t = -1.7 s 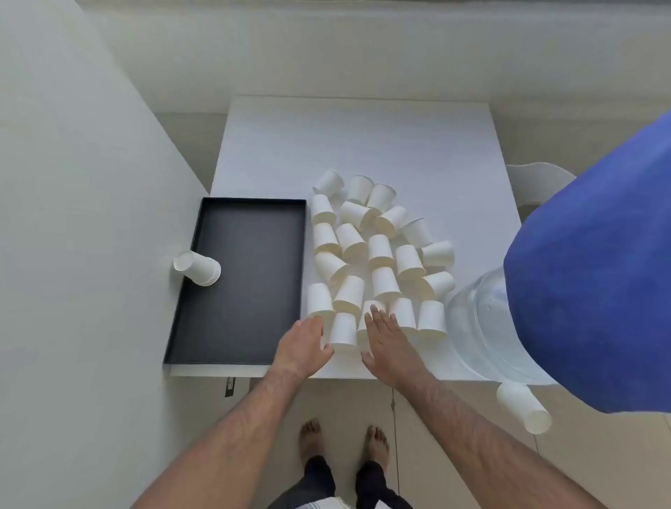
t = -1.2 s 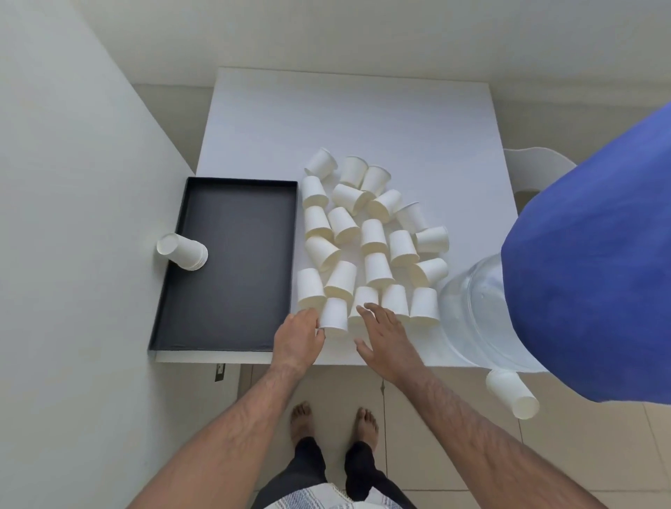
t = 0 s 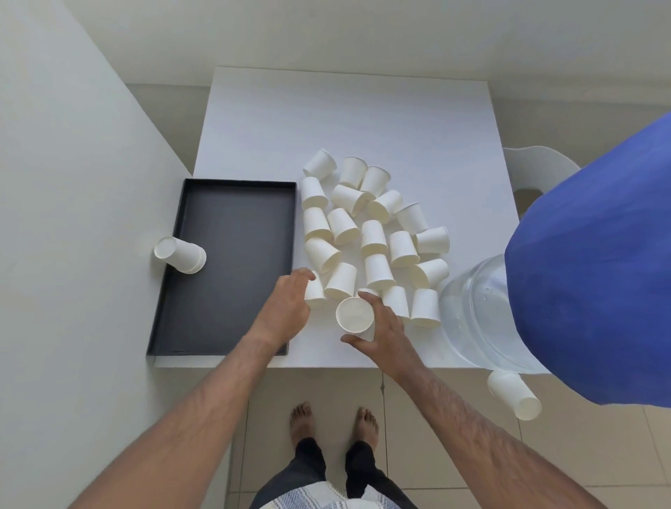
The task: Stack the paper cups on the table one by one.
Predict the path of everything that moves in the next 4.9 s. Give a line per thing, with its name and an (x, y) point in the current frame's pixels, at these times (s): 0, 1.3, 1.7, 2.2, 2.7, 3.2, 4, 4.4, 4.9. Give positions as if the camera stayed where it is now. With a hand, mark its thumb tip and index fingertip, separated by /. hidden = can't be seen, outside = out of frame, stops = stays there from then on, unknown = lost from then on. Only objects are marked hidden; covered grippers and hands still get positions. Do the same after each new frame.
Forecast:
white paper cup: (355, 317) (348, 304) (341, 306) (333, 306) (321, 325) (318, 324) hidden hidden hidden
white paper cup: (313, 289) (315, 306) (325, 318) (323, 320) (310, 335) (308, 334) (321, 333) (322, 332) (316, 338)
white paper cup: (368, 295) (368, 295) (368, 295) (368, 295) (363, 305) (366, 312) (337, 326) (336, 320) (329, 323)
left hand: (298, 301)/(311, 281) (311, 326)/(308, 297) (335, 330)/(323, 302) (335, 332)/(317, 300) (323, 347)/(307, 314) (321, 347)/(305, 313) (339, 347)/(320, 311) (339, 346)/(317, 311) (332, 348)/(311, 317)
right hand: (342, 338)/(362, 294) (336, 319)/(358, 280) (331, 320)/(347, 283) (356, 333)/(368, 299) (373, 320)/(372, 311) (383, 303)/(386, 302) (352, 314)/(355, 312) (378, 310)/(375, 304) (398, 321)/(400, 302)

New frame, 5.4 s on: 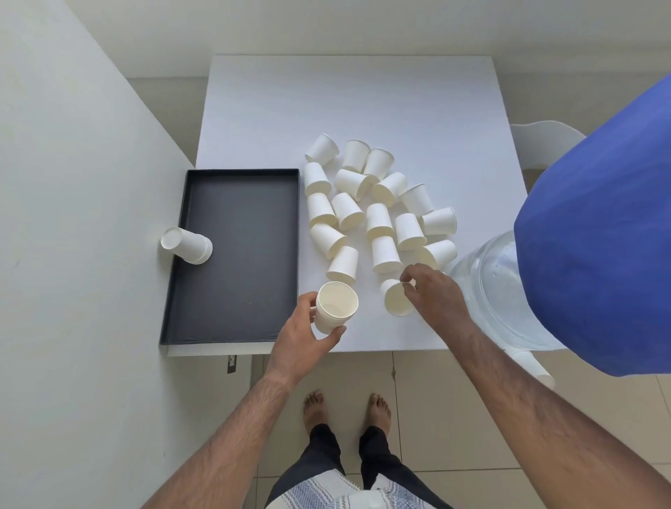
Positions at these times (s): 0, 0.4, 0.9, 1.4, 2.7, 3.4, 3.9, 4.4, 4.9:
white paper cup: (327, 318) (331, 321) (343, 328) (346, 328) (335, 321) (332, 322) (342, 314) (339, 316) (335, 314)
white paper cup: (396, 296) (375, 285) (363, 315) (363, 313) (352, 305) hidden hidden hidden hidden
white paper cup: (437, 285) (437, 285) (437, 285) (437, 285) (390, 270) (351, 297) (358, 291) (356, 292) (350, 288)
left hand: (343, 329)/(322, 299) (346, 334)/(326, 300) (360, 341)/(343, 304) (361, 341)/(342, 306) (350, 332)/(332, 299) (348, 333)/(329, 299) (359, 324)/(339, 289) (354, 325)/(335, 292) (350, 321)/(331, 290)
right hand: (408, 284)/(407, 284) (392, 269)/(390, 266) (364, 297)/(363, 295) (413, 292)/(410, 298) (409, 284)/(404, 286) (365, 318)/(358, 308) (381, 289)/(376, 284) (417, 281)/(430, 273) (420, 281)/(442, 256)

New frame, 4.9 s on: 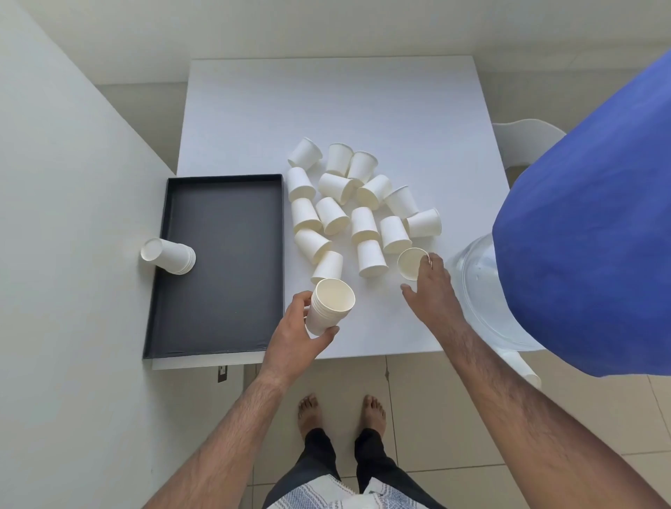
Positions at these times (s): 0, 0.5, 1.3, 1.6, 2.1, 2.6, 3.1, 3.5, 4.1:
white paper cup: (320, 322) (316, 325) (314, 334) (312, 332) (309, 325) (293, 324) (289, 321) (296, 322) (307, 327)
white paper cup: (413, 263) (386, 275) (334, 310) (328, 311) (323, 303) (306, 302) (302, 297) (311, 301) (320, 314)
white paper cup: (328, 267) (328, 267) (328, 267) (328, 267) (328, 267) (324, 268) (334, 275) (349, 264) (345, 304)
left hand: (336, 329)/(315, 298) (332, 332)/(311, 299) (332, 345)/(311, 308) (331, 342)/(309, 305) (325, 335)/(305, 298) (311, 334)/(291, 299) (308, 328)/(287, 295) (313, 331)/(294, 298) (325, 342)/(307, 304)
right hand: (405, 285)/(427, 259) (390, 282)/(401, 276) (337, 319)/(344, 298) (327, 326)/(335, 286) (348, 286)/(347, 284) (328, 282)/(328, 260) (351, 262)/(344, 263) (368, 257)/(367, 251) (359, 292)/(366, 295)

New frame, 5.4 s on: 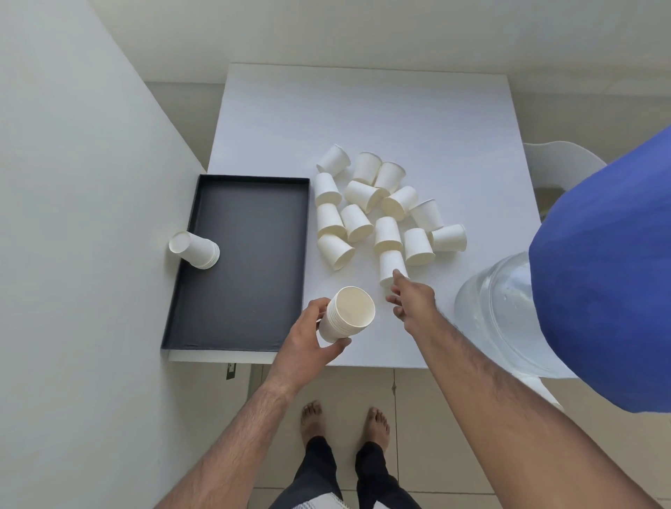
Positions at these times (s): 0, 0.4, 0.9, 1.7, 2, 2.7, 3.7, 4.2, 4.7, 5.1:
white paper cup: (331, 330) (324, 327) (318, 334) (324, 336) (329, 341) (331, 337) (298, 322) (296, 317) (308, 319) (316, 333)
white paper cup: (353, 307) (346, 306) (340, 311) (345, 311) hidden hidden hidden hidden hidden hidden
white paper cup: (392, 268) (391, 267) (391, 267) (361, 287) (361, 308) (355, 308) (317, 294) (317, 289) hidden hidden
white paper cup: (335, 251) (335, 251) (335, 251) (335, 251) (335, 251) (335, 251) (335, 249) (347, 240) (348, 280) (351, 299)
left hand: (347, 341)/(332, 305) (339, 339)/(324, 303) (334, 345)/(320, 309) (341, 346)/(324, 311) (344, 352)/(330, 318) (350, 347)/(332, 312) (314, 330)/(296, 298) (314, 324)/(295, 293) (328, 328)/(311, 294) (336, 343)/(321, 304)
right hand: (395, 274)/(394, 284) (395, 282)/(395, 285) (398, 279)/(396, 281) (386, 301)/(394, 304) (387, 317)/(387, 316) (380, 284)/(379, 292) (341, 251)/(344, 256) (366, 247)/(365, 253) (361, 286)/(359, 287) (361, 309)/(359, 312)

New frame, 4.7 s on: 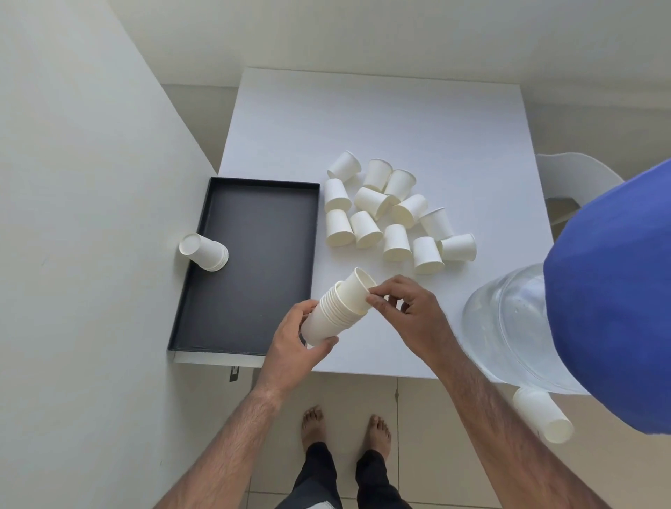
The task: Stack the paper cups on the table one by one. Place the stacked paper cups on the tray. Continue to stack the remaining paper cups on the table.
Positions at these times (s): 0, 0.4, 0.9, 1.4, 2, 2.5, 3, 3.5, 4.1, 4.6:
white paper cup: (316, 329) (323, 342) (297, 329) (218, 320) (191, 297) (184, 298) (184, 306) (179, 309) stops
white paper cup: (356, 291) (361, 315) (344, 318) hidden hidden hidden hidden hidden hidden hidden
left hand: (335, 338)/(320, 304) (343, 354)/(329, 315) (316, 339)/(281, 314) (227, 327)/(202, 311) (192, 316)/(183, 293) (198, 317)/(167, 287) (193, 336)/(177, 300) (221, 331)/(205, 301) (347, 288)/(349, 282) (376, 249)/(378, 244)
right hand: (370, 298)/(368, 299) (369, 321)/(367, 324) (351, 317)/(345, 310) (259, 334)/(262, 318) (219, 311)/(213, 306) (211, 321)/(199, 315) (209, 339)/(200, 319) (301, 316)/(294, 310) (430, 272)/(428, 278) (425, 257)/(426, 267)

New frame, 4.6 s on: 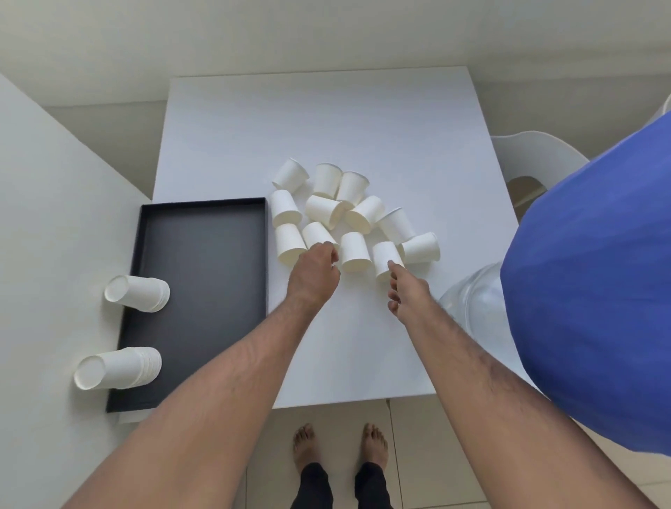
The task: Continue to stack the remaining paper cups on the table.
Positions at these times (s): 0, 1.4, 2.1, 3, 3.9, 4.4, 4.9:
white paper cup: (354, 252) (309, 337) (294, 359) (291, 362) (292, 347) (284, 336) (278, 341)
white paper cup: (387, 259) (383, 326) (311, 354) (313, 338) (307, 326) (298, 315) (291, 320)
left hand: (330, 265)/(332, 259) (287, 340)/(284, 342) (284, 349)/(292, 349) (314, 377)/(289, 329) (316, 354)/(288, 313) (305, 341)/(279, 306) (299, 345)/(272, 311)
right hand: (386, 266)/(389, 276) (398, 326)/(397, 334) (330, 349)/(333, 357) (331, 340)/(338, 350) (330, 302)/(322, 309) (332, 262)/(333, 267) (324, 249)/(324, 253)

